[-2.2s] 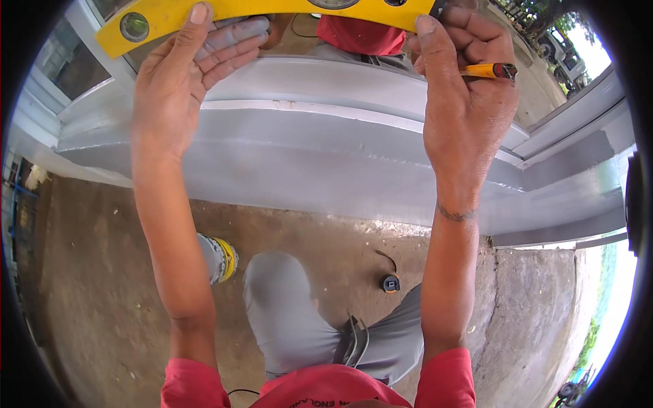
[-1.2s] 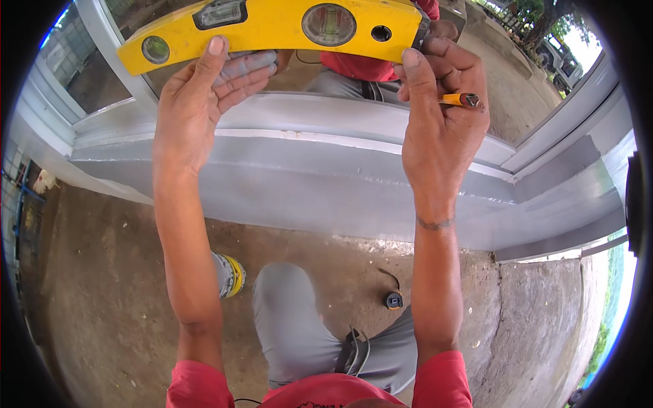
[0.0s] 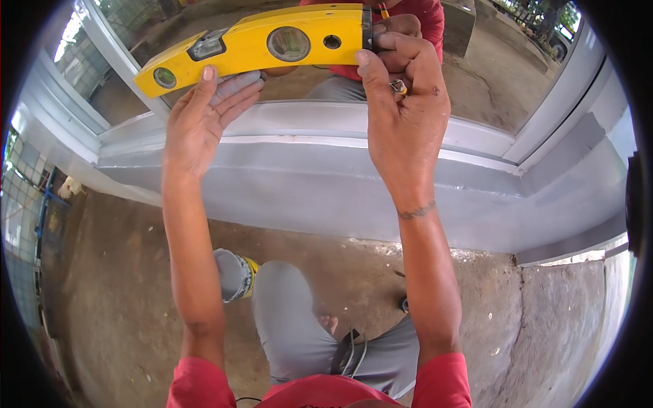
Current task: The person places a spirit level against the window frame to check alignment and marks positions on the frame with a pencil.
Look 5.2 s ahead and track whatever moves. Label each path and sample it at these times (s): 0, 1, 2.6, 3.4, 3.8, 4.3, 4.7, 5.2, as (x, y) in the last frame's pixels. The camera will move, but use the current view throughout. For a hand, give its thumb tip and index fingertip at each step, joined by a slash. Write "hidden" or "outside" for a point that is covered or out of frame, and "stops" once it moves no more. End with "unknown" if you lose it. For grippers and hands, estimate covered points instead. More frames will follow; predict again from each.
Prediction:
yellow spirit level: (230, 53) (227, 52) (247, 47) (254, 47) (217, 53) (213, 57) (208, 62) (207, 58)
orange pencil: (397, 88) (406, 83) (447, 95) (454, 87) outside (130, 21) (144, 41) (134, 45)
left hand: (208, 66)/(235, 67) (209, 60)/(240, 65) (226, 65)/(157, 81) (249, 65)/(150, 87) (245, 65)/(147, 87) (251, 60)/(154, 83) stops
right hand: (365, 56)/(378, 47) (370, 51)/(382, 41) (408, 54)/(417, 46) (416, 52)/(426, 42) outside (123, 37)/(128, 34) (142, 55)/(136, 52) (135, 56)/(130, 55)

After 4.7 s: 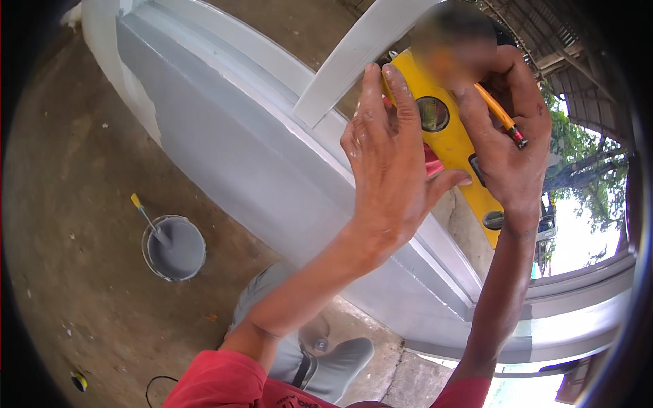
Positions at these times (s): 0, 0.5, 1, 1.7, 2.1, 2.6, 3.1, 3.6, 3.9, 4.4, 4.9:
yellow spirit level: (461, 163) (469, 169) (466, 163) (464, 165) (463, 162) (465, 164) (466, 163) (467, 161) (464, 166) (377, 267) (348, 209)
orange pencil: (492, 104) (476, 71) outside (424, 11) (424, 5) (435, 3) (425, 7) (580, 199) (508, 269) (453, 319) (463, 303)
left hand: (450, 174)/(396, 73) (454, 174)/(397, 73) (462, 176)/(397, 73) stops
right hand: (462, 84)/(458, 65) (451, 62)/(443, 45) (412, 19)/(420, 12) (396, 32)/(406, 32) (396, 24)/(409, 25) (402, 24)/(415, 30) (397, 28)/(410, 29) (559, 176)/(551, 161) (508, 252)/(517, 245) (431, 304)/(457, 292) (444, 280)/(469, 261)

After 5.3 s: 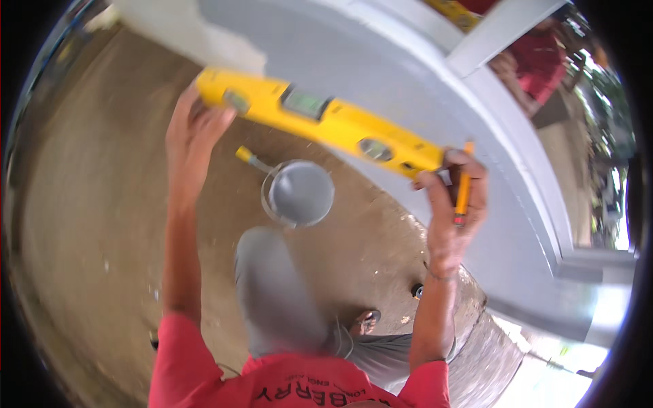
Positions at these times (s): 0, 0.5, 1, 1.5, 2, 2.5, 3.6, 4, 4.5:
yellow spirit level: (309, 113) (347, 133) (279, 129) outside outside outside (505, 27) (506, 27) outside
orange pencil: (464, 186) (507, 215) (442, 196) (433, 211) (539, 102) (560, 113) (578, 151) (580, 152) (552, 92)
left hand: (235, 111)/(217, 83) (248, 119)/(259, 93) (259, 135)/(268, 113) outside outside outside (510, 32)/(490, 13) (509, 30)/(489, 13) (481, 3)/outside
right hand: (428, 178)/(452, 157) (467, 210)/(489, 190) (407, 193)/(420, 168) (450, 221)/(431, 195) (526, 73)/(537, 71) (536, 73)/(563, 88) (567, 116)/(580, 127) (566, 116)/(580, 127) (525, 61)/(550, 67)

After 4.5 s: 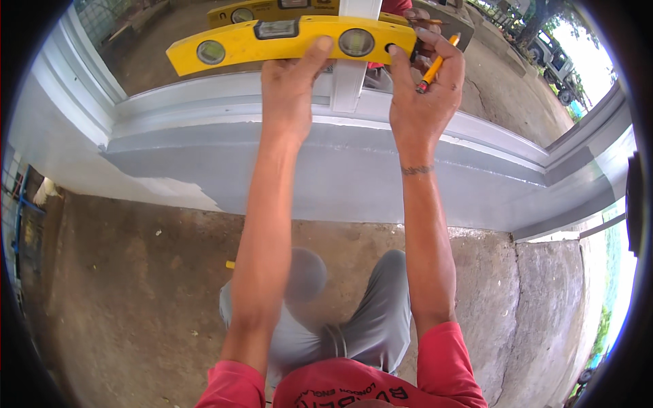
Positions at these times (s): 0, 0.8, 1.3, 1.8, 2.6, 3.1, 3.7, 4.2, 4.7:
yellow spirit level: (283, 41) (279, 36) (288, 33) (295, 32) (280, 37) (280, 40) (293, 34) stops
orange pencil: (438, 63) (442, 60) (483, 55) (466, 63) (444, 53) (443, 57) (447, 54) (460, 57) (451, 54)
left hand: (320, 36)/(317, 29) (342, 33)/(330, 22) (349, 30)/(335, 16) (352, 35)/(330, 16) (343, 33)/(331, 23) (345, 30)/(331, 22) stops
right hand: (396, 53)/(422, 39) (397, 42)/(423, 31) (492, 72)/(486, 48) (447, 46)/(454, 35) (416, 44)/(430, 31) (416, 45)/(431, 31) (420, 44)/(433, 32) (430, 45)/(447, 34) (422, 43)/(437, 32)

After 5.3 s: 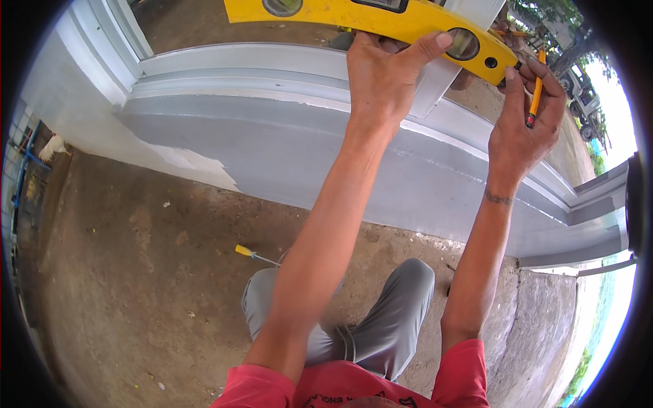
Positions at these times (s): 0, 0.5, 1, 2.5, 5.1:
orange pencil: (537, 90) (537, 90) (576, 74) (534, 66) hidden
left hand: (450, 33)/(425, 15) (448, 36)/(427, 18) (457, 42)/(421, 13) (457, 46)/(413, 18) unknown
right hand: (512, 71)/(527, 64) (512, 71)/(528, 65) (561, 90)/(563, 78) (518, 53)/(520, 48) (468, 365)/(469, 355)

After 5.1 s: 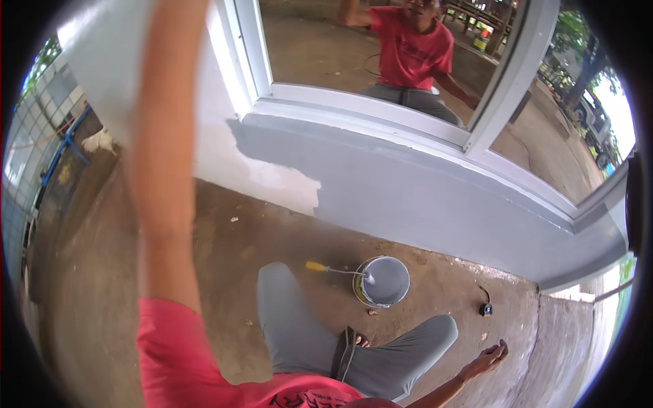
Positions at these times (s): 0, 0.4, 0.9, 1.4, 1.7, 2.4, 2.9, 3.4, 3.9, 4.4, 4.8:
yellow spirit level: hidden (401, 69) (408, 76) (420, 80) (420, 82) (421, 83) (420, 84) (424, 87) (426, 82) stops
orange pencil: hidden hidden hidden (492, 133) (482, 132) (468, 122) (470, 122) (475, 125) stops
right hand: (507, 348)/(507, 342) (501, 248)/(500, 240) (487, 205)/(486, 196) (480, 122)/(500, 126) (477, 119)/(495, 116) (475, 113)/(486, 94) stops

